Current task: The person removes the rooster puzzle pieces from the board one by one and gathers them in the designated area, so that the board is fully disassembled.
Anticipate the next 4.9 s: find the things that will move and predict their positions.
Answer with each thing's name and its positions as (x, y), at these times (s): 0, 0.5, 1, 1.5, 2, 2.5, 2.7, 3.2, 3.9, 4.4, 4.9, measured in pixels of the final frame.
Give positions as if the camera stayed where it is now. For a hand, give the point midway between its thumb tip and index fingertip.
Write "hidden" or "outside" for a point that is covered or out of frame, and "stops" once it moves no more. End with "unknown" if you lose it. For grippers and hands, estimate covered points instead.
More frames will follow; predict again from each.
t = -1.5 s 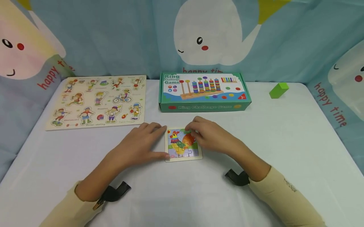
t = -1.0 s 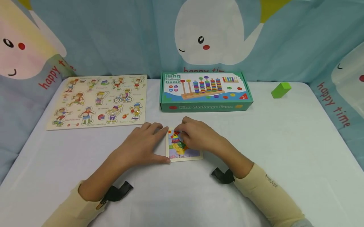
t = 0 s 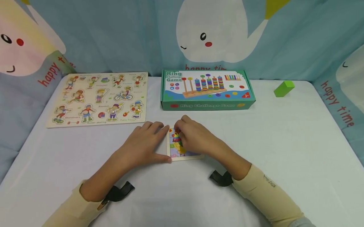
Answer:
rooster head puzzle piece: (175, 134) (175, 133) (175, 133) (177, 130) (198, 128) (210, 130) (211, 130) (210, 130) hidden hidden hidden
right hand: (174, 133) (173, 131) (170, 130) (175, 127) (197, 124) (210, 126) (210, 126) (210, 126) (176, 136) (176, 136) (175, 132)

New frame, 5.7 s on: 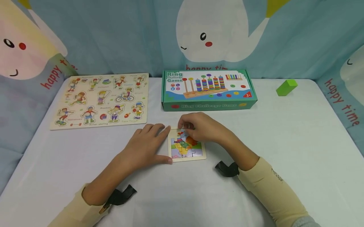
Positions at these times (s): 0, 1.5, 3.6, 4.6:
blue sky puzzle piece: (184, 133) (190, 129) (231, 131) (231, 131)
right hand: (179, 132) (186, 127) (227, 129) (188, 141)

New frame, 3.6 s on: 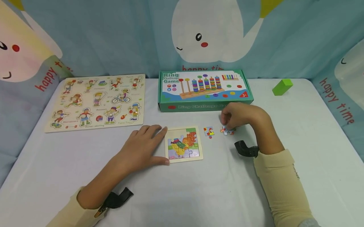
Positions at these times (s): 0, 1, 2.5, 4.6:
green and orange tail-tip puzzle piece: (192, 133) (191, 134) (189, 135) (244, 135)
right hand: (224, 129) (185, 141) (185, 139) (242, 133)

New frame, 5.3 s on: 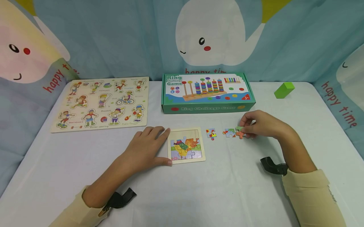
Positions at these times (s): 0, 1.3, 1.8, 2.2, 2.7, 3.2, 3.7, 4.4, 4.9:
green and orange tail-tip puzzle piece: (240, 132) (248, 131) stops
rooster chest puzzle piece: (176, 146) (176, 146) (176, 146) (176, 146) (176, 146) (176, 146) (176, 144) (177, 146) (186, 143)
right hand: (240, 131) (247, 129) (247, 129) (230, 127) (199, 135) (176, 143) (177, 143) (176, 144) (186, 140)

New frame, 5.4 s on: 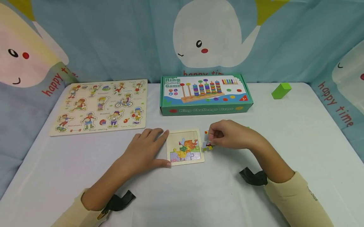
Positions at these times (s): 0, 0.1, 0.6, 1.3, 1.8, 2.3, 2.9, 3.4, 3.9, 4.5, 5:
rooster wing puzzle piece: (185, 146) (185, 146) (185, 146) (185, 146) (185, 146) (184, 145) (184, 146) (185, 146) (186, 146) (202, 145) (230, 148)
right hand: (209, 143) (213, 144) (213, 145) (208, 141) (186, 144) (186, 142) (185, 144) (185, 145) (186, 145) (205, 142) (230, 146)

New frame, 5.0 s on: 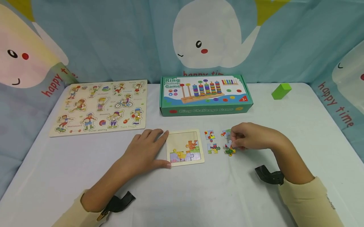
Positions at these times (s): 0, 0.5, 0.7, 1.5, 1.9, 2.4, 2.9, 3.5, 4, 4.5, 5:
orange tail-base puzzle piece: (192, 146) (192, 146) (192, 146) (192, 146) (192, 146) (192, 145) (192, 148) (192, 147) (193, 146) (203, 145) (224, 143)
right hand: (230, 147) (234, 146) (233, 146) (226, 145) (215, 146) (192, 149) (193, 152) (191, 152) (192, 151) (202, 148) (221, 144)

